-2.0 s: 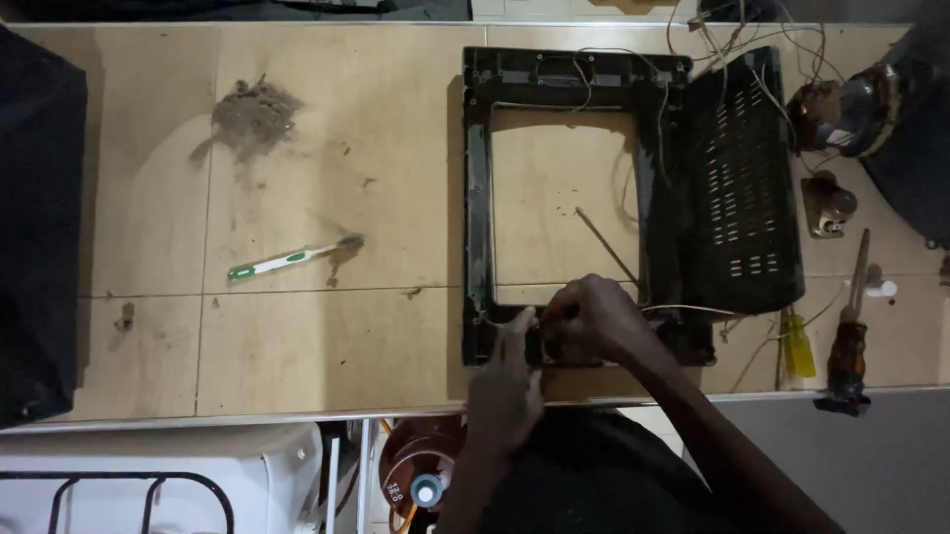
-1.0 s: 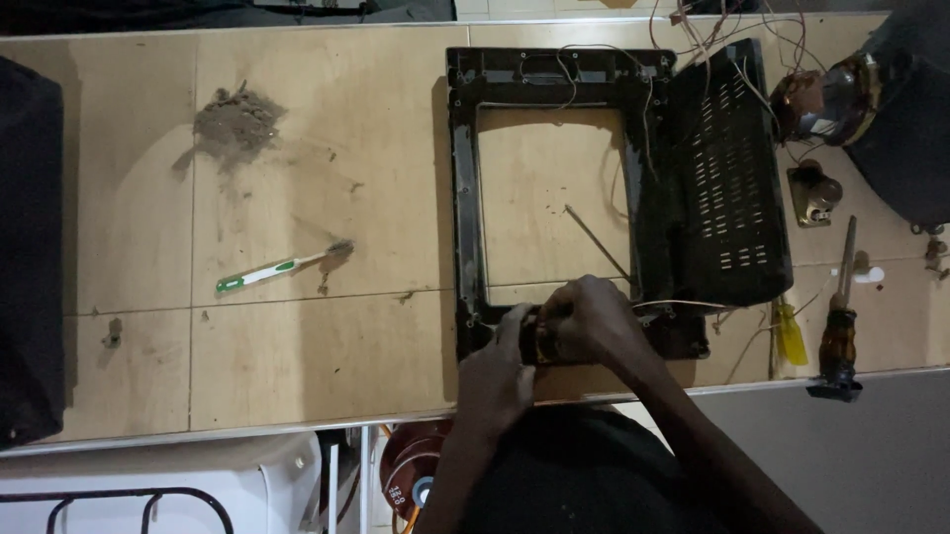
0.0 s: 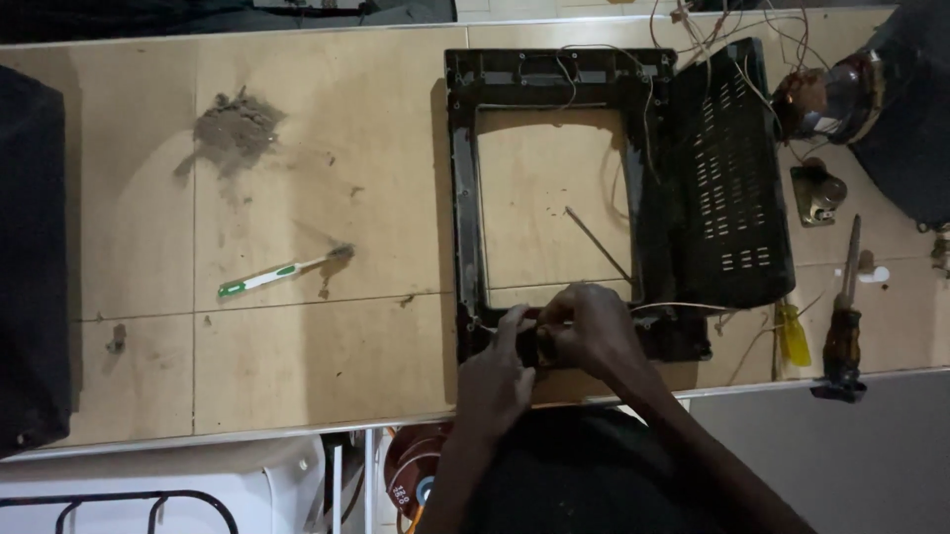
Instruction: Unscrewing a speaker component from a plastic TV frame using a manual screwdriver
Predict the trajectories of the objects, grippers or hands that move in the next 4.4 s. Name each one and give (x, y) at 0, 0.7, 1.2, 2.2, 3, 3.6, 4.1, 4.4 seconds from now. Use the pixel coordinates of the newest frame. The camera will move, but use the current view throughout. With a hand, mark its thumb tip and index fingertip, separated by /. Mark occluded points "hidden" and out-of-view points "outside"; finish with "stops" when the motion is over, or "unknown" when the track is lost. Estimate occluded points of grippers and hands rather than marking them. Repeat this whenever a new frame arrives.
right hand: (547, 331)/(541, 327) (541, 334)/(539, 326) (550, 342)/(547, 337) (547, 320)/(557, 317) (544, 330)/(555, 312) (552, 320)/(560, 314) (553, 314)/(554, 305) (557, 320)/(557, 313)

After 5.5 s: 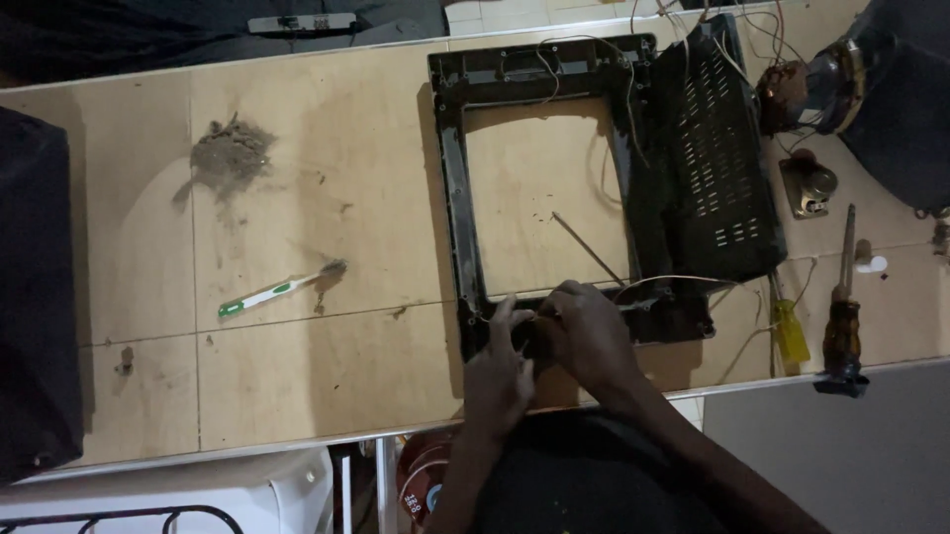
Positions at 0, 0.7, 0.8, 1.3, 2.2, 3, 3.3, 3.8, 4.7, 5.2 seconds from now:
left hand: (525, 367)/(512, 297) (526, 366)/(513, 300) (527, 363)/(513, 298) (540, 331)/(527, 301) (537, 327)/(533, 302) (538, 330)/(538, 305) (541, 326)/(542, 306) (520, 337)/(526, 311) (525, 346)/(523, 337) (525, 342)/(521, 346)
right hand: (539, 321)/(544, 317) (537, 317)/(555, 326) (551, 322)/(551, 325) (547, 320)/(542, 320) (556, 321)/(547, 313) (550, 318)/(546, 318) (552, 321)/(545, 311) (687, 306)/(680, 298) (718, 333)/(708, 323) (706, 336)/(694, 328)

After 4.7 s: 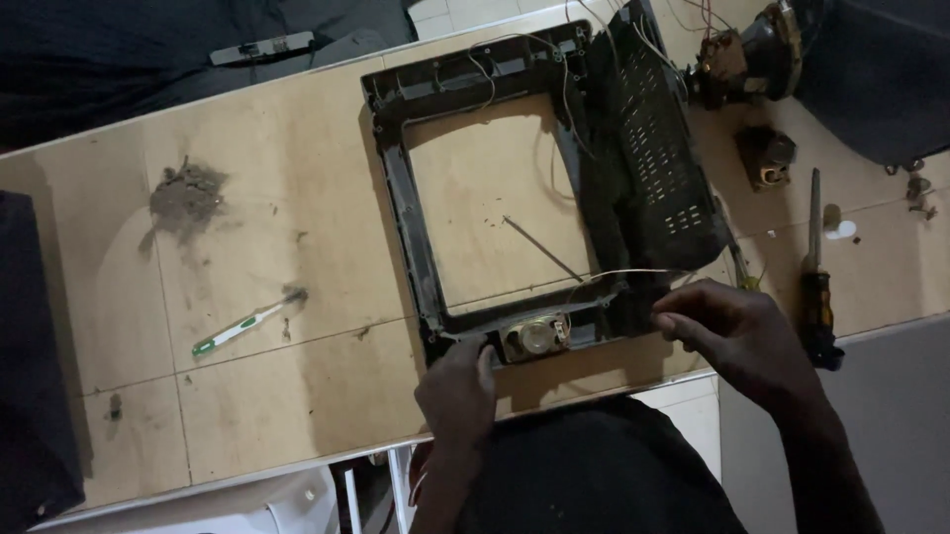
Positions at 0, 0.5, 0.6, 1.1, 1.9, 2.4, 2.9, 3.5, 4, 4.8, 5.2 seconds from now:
left hand: (486, 353)/(484, 344) (485, 349)/(483, 353) (488, 357)/(485, 342) (495, 359)/(495, 350) (486, 354)/(492, 352) (487, 355)/(492, 354) (488, 354)/(491, 350) (556, 394)/(557, 387) (569, 393)/(569, 397) (528, 365)/(524, 323) (527, 366)/(523, 323)
right hand: (661, 326)/(653, 316) (648, 330)/(639, 322) (642, 335)/(635, 329) (575, 350)/(575, 313) (569, 350)/(574, 323) (566, 350)/(572, 326) (563, 349)/(569, 323) (571, 392)/(565, 370) (581, 401)/(581, 390) (573, 348)/(572, 341) (571, 349)/(574, 345)

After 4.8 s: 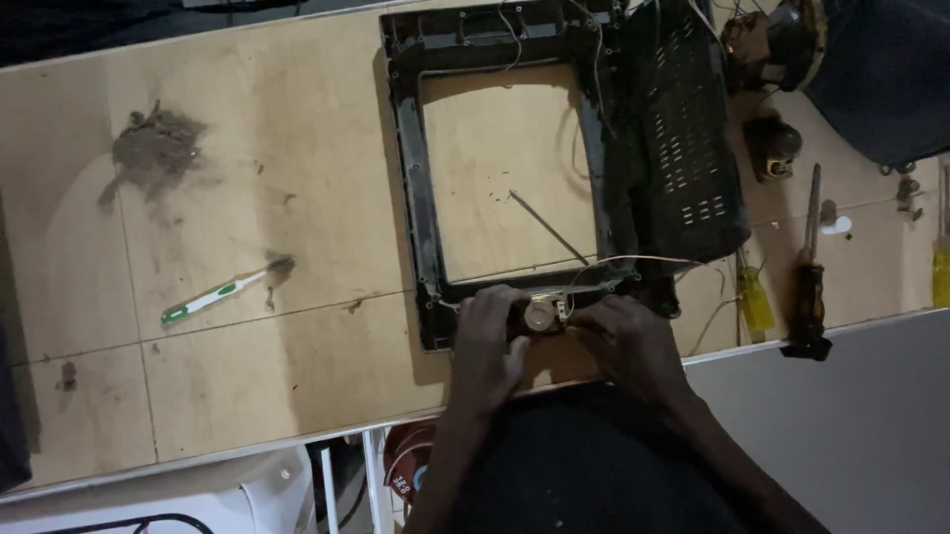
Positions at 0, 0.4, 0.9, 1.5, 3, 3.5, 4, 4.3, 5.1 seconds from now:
large screwdriver with dark amber handle: (809, 267) (809, 267) (809, 267) (809, 267) hidden (726, 347) (681, 335) (679, 330) (677, 320)
left hand: (528, 346)/(528, 302) (527, 347)/(527, 302) (528, 346)/(528, 302) (529, 347)/(529, 301) (531, 344)/(533, 291) (541, 341)/(534, 295) (557, 339)/(534, 295) stops

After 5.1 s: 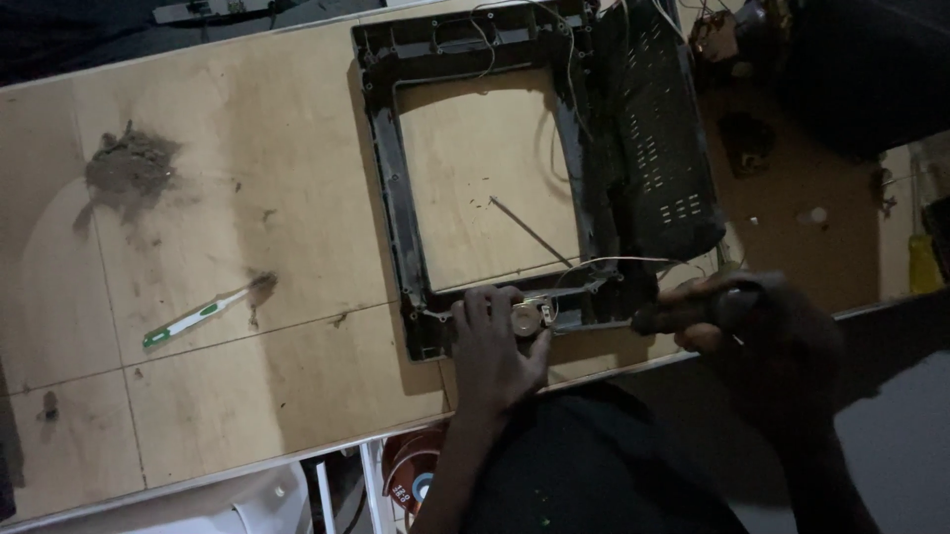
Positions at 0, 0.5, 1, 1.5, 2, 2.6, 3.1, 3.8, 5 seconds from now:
large screwdriver with dark amber handle: (658, 319) (663, 310) (641, 326) (654, 318) (653, 328) (652, 338) (639, 326) (652, 324) (631, 343)
left hand: (549, 338)/(518, 297) (550, 336)/(519, 297) (547, 338)/(518, 296) (549, 336)/(519, 298) (550, 336)/(517, 295) (550, 333)/(521, 296) (583, 357)/(567, 293) (597, 362)/(612, 308) (618, 360)/(618, 330)
right hand: (695, 332)/(697, 295) (716, 304)/(716, 284) (659, 351)/(650, 308) (685, 337)/(689, 291) (716, 331)/(682, 306) (704, 348)/(667, 326) (592, 336)/(689, 326) (580, 345)/(643, 319) (585, 365)/(664, 337)

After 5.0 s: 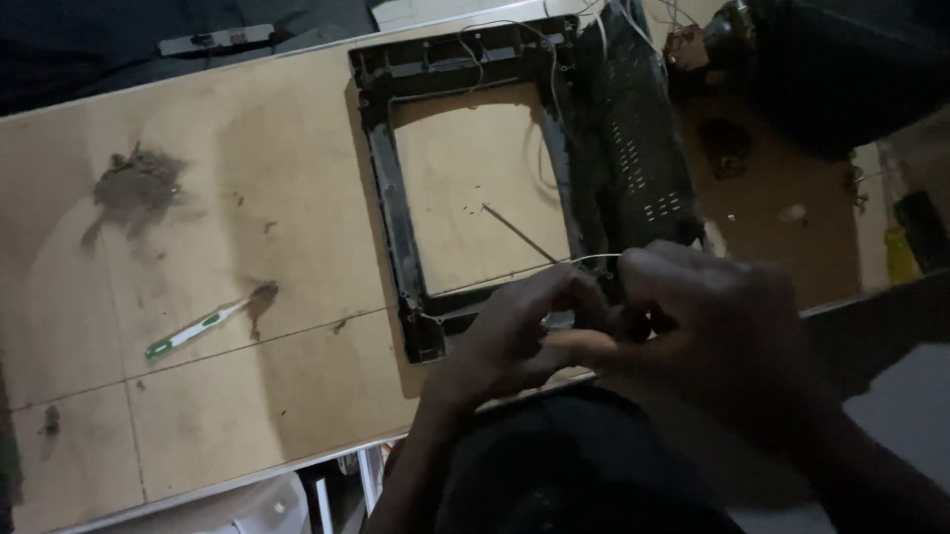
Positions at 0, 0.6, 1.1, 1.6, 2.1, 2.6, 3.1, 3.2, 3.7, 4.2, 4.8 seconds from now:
large screwdriver with dark amber handle: (612, 320) (619, 308) (610, 304) (599, 314) (597, 322) (595, 309) (565, 364) (572, 364) (591, 343) (606, 329) (607, 316)
left hand: (603, 341)/(603, 315) (595, 338)/(613, 297) (584, 339)/(604, 310) (577, 344)/(604, 312) (574, 345)/(596, 313) (555, 341)/(584, 302) (513, 342)/(520, 300) stops
right hand: (574, 350)/(646, 321) (587, 347)/(631, 297) (591, 359)/(618, 292) (606, 361)/(575, 287) (609, 350)/(594, 332) (597, 338)/(616, 303) (604, 410)/(616, 407) (600, 405)/(609, 394) (615, 383)/(591, 351) (653, 375)/(601, 350) (603, 332)/(607, 276)

